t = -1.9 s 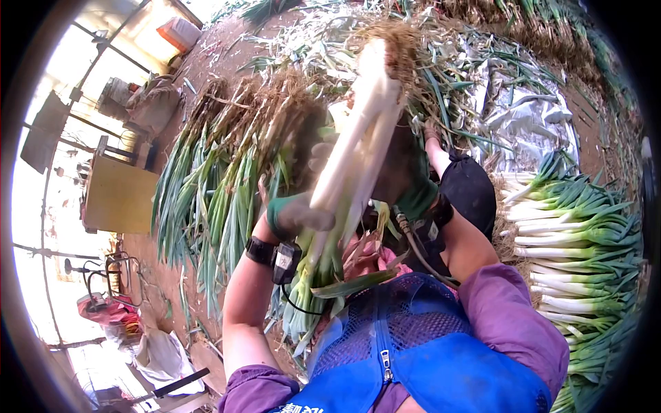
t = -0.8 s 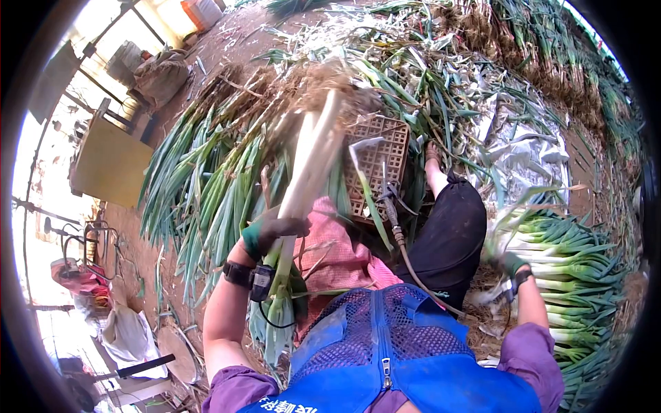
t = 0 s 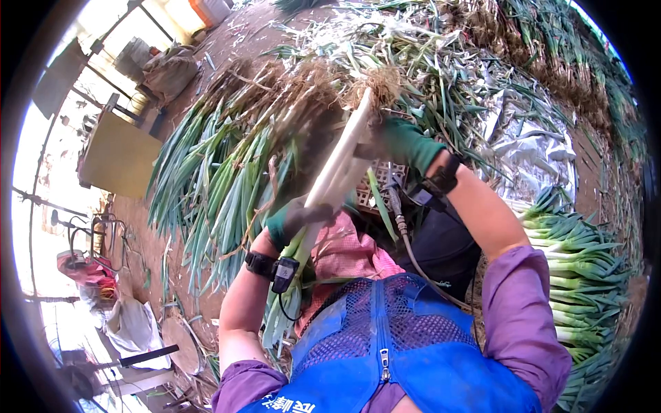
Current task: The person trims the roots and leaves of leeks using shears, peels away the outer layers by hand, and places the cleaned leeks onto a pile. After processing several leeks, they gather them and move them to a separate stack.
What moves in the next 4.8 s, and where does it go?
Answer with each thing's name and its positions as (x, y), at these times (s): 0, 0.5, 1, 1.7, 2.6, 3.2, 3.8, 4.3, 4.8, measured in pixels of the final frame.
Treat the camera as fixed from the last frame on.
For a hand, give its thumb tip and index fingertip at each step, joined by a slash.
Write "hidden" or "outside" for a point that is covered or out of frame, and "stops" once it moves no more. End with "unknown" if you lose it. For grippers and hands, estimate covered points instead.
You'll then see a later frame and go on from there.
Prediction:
bunch of peeled leeks: (318, 206) (304, 210) (226, 172) (139, 210) (88, 276) (88, 271) (108, 269) (118, 243) (143, 220)
handful of withered leek leaves: hidden hidden (330, 248) (296, 271) (290, 283) (261, 257) (404, 144) hidden hidden
left hand: (330, 211)/(334, 208) (317, 219)/(321, 210) (233, 160)/(249, 134) (108, 178)/(121, 152) (37, 242)/(43, 240) (34, 241)/(38, 223) (67, 241)/(73, 220) (73, 209)/(87, 175) (81, 196)/(102, 158)
right hand: (356, 151)/(364, 144) (445, 113)/(443, 108) (319, 230)/(315, 225) (307, 286)/(302, 271) (308, 288)/(306, 279) (244, 267)/(243, 245) (421, 160)/(429, 155) (301, 163)/(276, 154) (237, 249)/(236, 245)

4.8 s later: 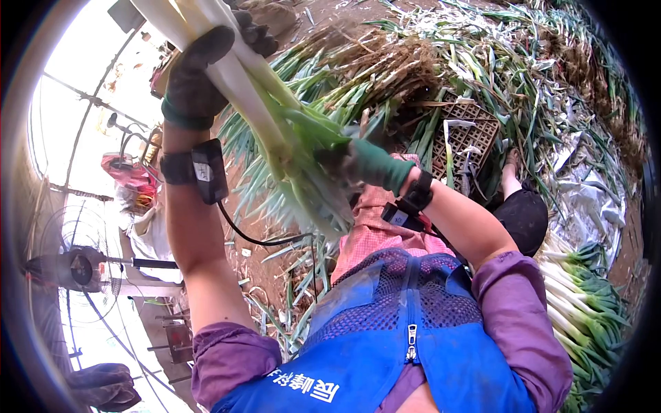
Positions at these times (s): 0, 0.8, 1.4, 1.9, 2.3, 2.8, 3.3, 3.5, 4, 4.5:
bunch of peeled leeks: (253, 95) (276, 91) (346, 90) (223, 91) (255, 76) (184, 78) (292, 80) (418, 158) (476, 202) hidden
thin strip of leek skin: hidden hidden (371, 129) (483, 136) (469, 163) (469, 163) hidden hidden hidden hidden
left hand: (220, 33)/(249, 20) (267, 45)/(274, 41) (365, 75)/(360, 61) (206, 43)/(210, 45) (218, 22)/(224, 22) (148, 28)/(154, 29) (310, 84)/(325, 74) (420, 166)/(440, 178) (468, 218)/(480, 216) (479, 81)/(484, 68)
right hand: (324, 164)/(321, 162) (352, 172)/(343, 181) (379, 76)/(353, 74) (489, 145)/(490, 140) (291, 168)/(290, 168) (366, 245)/(349, 233) (413, 92)/(376, 41) (435, 134)/(410, 105) (475, 185)/(480, 184) unknown

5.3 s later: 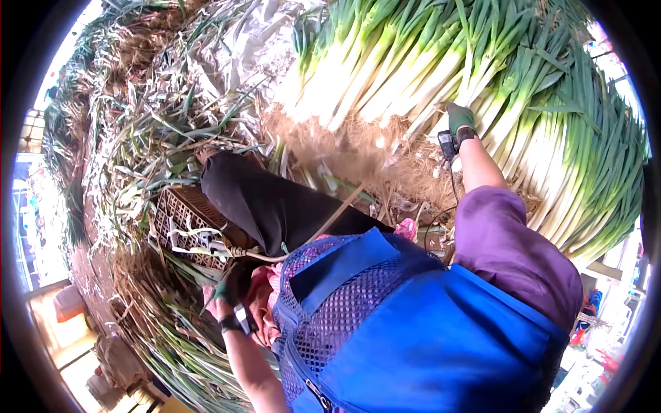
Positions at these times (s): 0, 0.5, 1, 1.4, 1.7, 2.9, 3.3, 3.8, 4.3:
metal hand tool with hose: (215, 246) (215, 250) (117, 325) (126, 312) (139, 292) (144, 286) (154, 304) (150, 319) (216, 289)
left hand: (236, 267)/(238, 262) (232, 253)/(242, 251) (142, 326)/(143, 320) (159, 321)/(157, 313) (167, 303)/(168, 294) (169, 296)/(173, 290) (180, 306)/(185, 304) (204, 335)/(204, 332) (179, 352)/(176, 348)
right hand: (444, 103)/(450, 112) (441, 95)/(461, 97) (179, 247)/(170, 245) (258, 286)/(257, 282) (248, 280)/(247, 276) (252, 290)/(252, 285) (227, 281)/(225, 278) (180, 340)/(162, 309) (225, 307)/(218, 275)

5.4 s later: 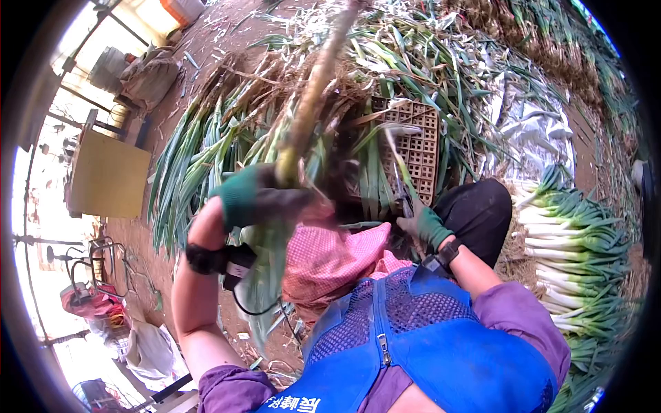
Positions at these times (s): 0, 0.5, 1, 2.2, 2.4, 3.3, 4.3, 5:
metal hand tool with hose: (403, 198) (410, 221) (396, 236) (397, 205) (399, 188) (395, 177) (396, 173) (402, 177)
single leek: (288, 165) (362, 187) (361, 192) (363, 199) (361, 199) (361, 201) (355, 204) (361, 207)
left hand: (307, 194)/(299, 195) (371, 211)/(370, 219) (367, 205)/(365, 213) (369, 219)/(370, 221) (367, 212)/(370, 219) (358, 228)/(360, 227) (351, 209)/(367, 213) (359, 211)/(369, 224)
right hand: (400, 219)/(408, 198) (414, 254)/(415, 235) (406, 268)/(411, 250) (397, 229)/(402, 215) (396, 211)/(404, 199) (396, 198)/(404, 189) (391, 186)/(404, 183) (398, 198)/(406, 193)

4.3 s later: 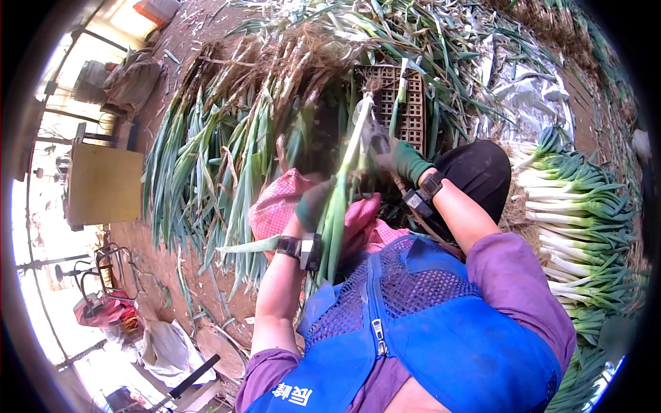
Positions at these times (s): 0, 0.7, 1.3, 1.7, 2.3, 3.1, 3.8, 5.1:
metal hand tool with hose: (380, 139) (386, 143) (392, 157) (393, 164) (401, 158) (377, 198) (379, 188) (375, 149)
single leek: hidden hidden (257, 124) (245, 130) (332, 154) (342, 151) (346, 150) (340, 175)
left hand: (332, 179)/(350, 182) (342, 181)/(354, 193) (258, 127)/(250, 124) (247, 138)/(242, 138) (338, 161)/(316, 159) (342, 171)/(324, 141) (347, 178)/(337, 155) (342, 191)/(332, 170)
right hand: (375, 153)/(390, 149) (383, 164)/(393, 158) (390, 185)/(397, 163) (389, 190)/(400, 165) (393, 181)/(400, 179) (386, 230)/(393, 213) (380, 216)/(393, 205) (374, 173)/(386, 163)

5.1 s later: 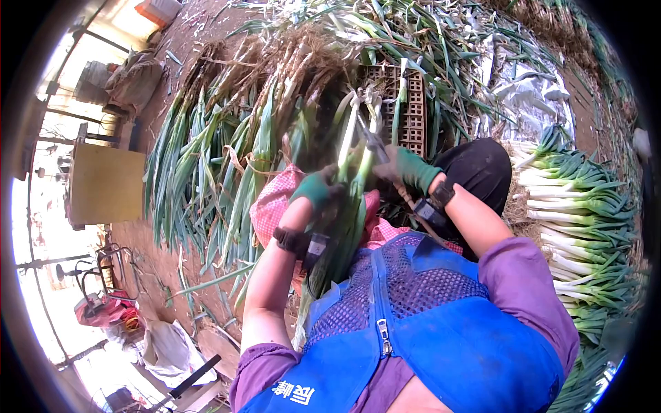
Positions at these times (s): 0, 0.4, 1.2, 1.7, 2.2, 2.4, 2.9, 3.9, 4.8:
metal hand tool with hose: (376, 147) (376, 137) (386, 160) (387, 168) (382, 163) (385, 167) (386, 168) (323, 126) (378, 179)
single leek: (342, 173) (339, 178) (325, 187) stops
single leek: hidden hidden hidden hidden hidden hidden (219, 116) (278, 154) (329, 139)
left hand: (344, 189)/(333, 168) (343, 191)/(335, 176) (257, 147)/(266, 142) (249, 132)/(251, 136) (262, 145)/(247, 134) (276, 149)/(259, 137) (227, 137)/(221, 130) (291, 165)/(291, 166) (336, 153)/(333, 152)
right hand: (375, 170)/(387, 162) (374, 155)/(387, 152) (386, 184)/(396, 169) (383, 190)/(398, 165) (384, 190)/(397, 165) (384, 195)/(395, 168) (384, 192)/(401, 168) (334, 156)/(339, 133) (385, 214)/(387, 197)

